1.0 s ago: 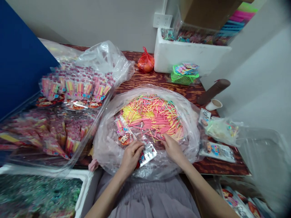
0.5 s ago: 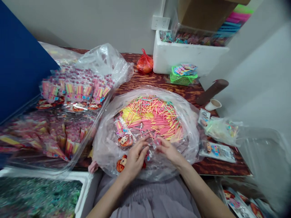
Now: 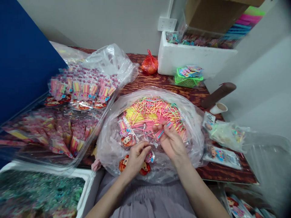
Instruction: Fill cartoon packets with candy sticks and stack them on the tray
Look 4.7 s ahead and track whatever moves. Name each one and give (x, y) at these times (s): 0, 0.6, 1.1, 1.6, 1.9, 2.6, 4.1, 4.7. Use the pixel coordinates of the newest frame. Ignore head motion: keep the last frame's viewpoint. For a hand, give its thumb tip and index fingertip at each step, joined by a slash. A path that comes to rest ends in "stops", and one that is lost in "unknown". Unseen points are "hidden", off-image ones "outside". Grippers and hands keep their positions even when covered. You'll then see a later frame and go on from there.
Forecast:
empty cartoon packet: (135, 159) (135, 159) (135, 159) (135, 159) (135, 159) (135, 159) (133, 160) (139, 154)
small bunch of pink and blue candy sticks: (163, 131) (151, 144) (146, 148) hidden hidden hidden hidden hidden
left hand: (150, 146)/(153, 148) (147, 145)/(149, 144) (146, 142)/(147, 139) (120, 125)/(114, 118) (121, 125)/(113, 118) (124, 127)/(116, 118) (158, 155)/(159, 141) (143, 150)/(140, 142)
right hand: (165, 125)/(166, 124) (155, 136)/(152, 129) (150, 144)/(144, 139) (178, 144)/(175, 145) (179, 144)/(175, 140) (177, 134)/(174, 135) (163, 146)/(160, 147) (162, 146)/(160, 148)

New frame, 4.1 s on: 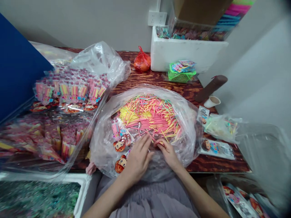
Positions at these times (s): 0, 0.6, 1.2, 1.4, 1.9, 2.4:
empty cartoon packet: (128, 160) (135, 153) stops
left hand: (152, 153)/(153, 139) (138, 149)/(135, 142) (133, 148)/(133, 151) (135, 147)/(135, 150) (132, 142)/(133, 145) (132, 143)/(132, 143)

